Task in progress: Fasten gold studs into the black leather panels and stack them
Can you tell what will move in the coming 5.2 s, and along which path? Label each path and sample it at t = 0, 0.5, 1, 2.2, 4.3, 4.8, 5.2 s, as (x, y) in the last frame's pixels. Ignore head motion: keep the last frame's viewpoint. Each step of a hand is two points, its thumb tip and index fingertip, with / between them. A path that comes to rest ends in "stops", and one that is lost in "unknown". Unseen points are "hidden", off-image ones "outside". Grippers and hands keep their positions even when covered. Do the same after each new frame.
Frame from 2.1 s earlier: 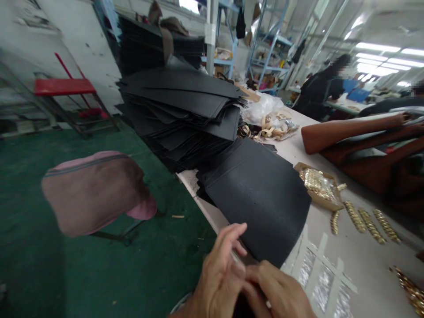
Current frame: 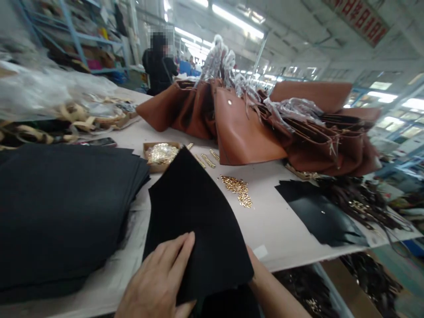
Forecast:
black leather panel: (193, 231) (195, 236) (197, 241) (197, 233) hidden hidden (292, 205)
gold stud cap: hidden hidden (245, 207) (225, 249) hidden hidden hidden

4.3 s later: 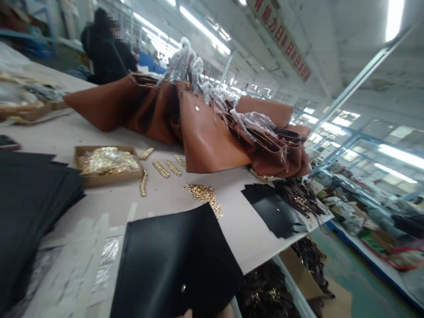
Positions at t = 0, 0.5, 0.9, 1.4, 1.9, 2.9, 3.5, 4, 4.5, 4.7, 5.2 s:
black leather panel: (23, 212) (23, 212) (23, 212) (23, 212) outside (138, 315) outside outside (138, 272) (142, 276) (159, 267)

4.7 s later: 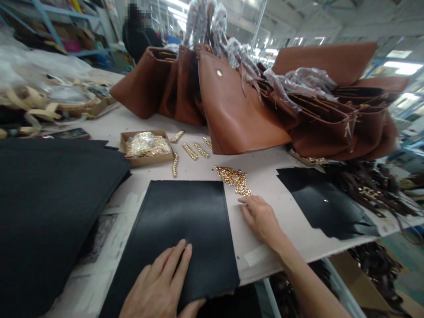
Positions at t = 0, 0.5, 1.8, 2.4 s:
black leather panel: (182, 240) (184, 236) (189, 230) (197, 228)
gold stud cap: hidden (237, 193) (197, 243) (184, 256)
left hand: (187, 287)/(192, 250) (194, 299)/(188, 252) (187, 308)/(186, 259) (187, 311)/(183, 265)
right hand: (242, 207)/(236, 203) (241, 200)/(240, 200) (194, 248)/(198, 247) (183, 256)/(188, 260)

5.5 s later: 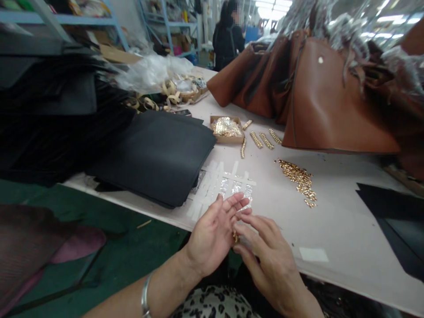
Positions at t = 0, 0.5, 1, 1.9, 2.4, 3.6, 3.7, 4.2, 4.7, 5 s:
handful of gold studs: (235, 237) (220, 234) hidden hidden hidden hidden hidden hidden hidden hidden
gold stud post: hidden hidden (220, 222) (198, 224) (172, 227) (178, 233) (180, 236) (185, 233) (186, 222) (187, 216)
left hand: (220, 193)/(243, 195) (205, 196)/(230, 199) (223, 216)/(226, 214) (197, 231)/(206, 219) (174, 232)/(181, 221) (175, 229)/(189, 208) (176, 230)/(190, 209) (179, 228)/(195, 214) (171, 227)/(185, 223) (145, 213)/(159, 212)
right hand: (243, 245)/(233, 229) (223, 239)/(214, 233) (226, 228)/(219, 222) unknown

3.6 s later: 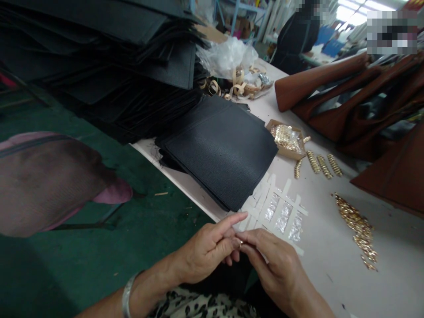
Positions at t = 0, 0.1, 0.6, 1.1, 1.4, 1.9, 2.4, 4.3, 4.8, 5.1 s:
black leather panel: (222, 152) (222, 152) (222, 152) (222, 152) (223, 155) (228, 199) (233, 199) (288, 234) stops
gold stud post: (240, 242) (240, 245) (239, 241) (242, 230) (244, 224) (247, 213) (235, 205) hidden hidden hidden
left hand: (240, 238)/(246, 216) (239, 239)/(246, 216) (236, 234)/(248, 222) (226, 228)/(235, 227) (208, 206)/(214, 206) (217, 214)/(221, 218) (224, 215)/(225, 231) (272, 264)/(291, 246) unknown
right hand: (247, 248)/(235, 248) (247, 249)/(235, 249) (244, 250)/(236, 257) (234, 231)/(227, 230) (240, 175)/(230, 169) (250, 218)/(244, 210) (237, 204)/(234, 205) (350, 259)/(341, 250) (373, 263)/(361, 258) (378, 268)/(367, 265)

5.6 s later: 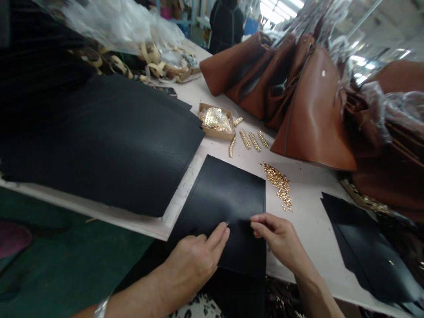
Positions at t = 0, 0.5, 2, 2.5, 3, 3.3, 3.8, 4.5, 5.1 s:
black leather panel: (225, 212) (219, 210) hidden outside (379, 250) (379, 250) (379, 250) hidden hidden
black leather panel: (119, 146) (119, 146) (119, 146) (119, 146) (119, 146) (119, 146) (119, 146) (119, 146) (172, 196)
handful of gold studs: hidden hidden hidden hidden (220, 255) (208, 254) (152, 248) (55, 239) hidden
gold stud cap: (252, 222) (225, 227) hidden (389, 271) hidden hidden hidden hidden hidden
right hand: (255, 221)/(252, 221) (229, 227)/(225, 230) unknown

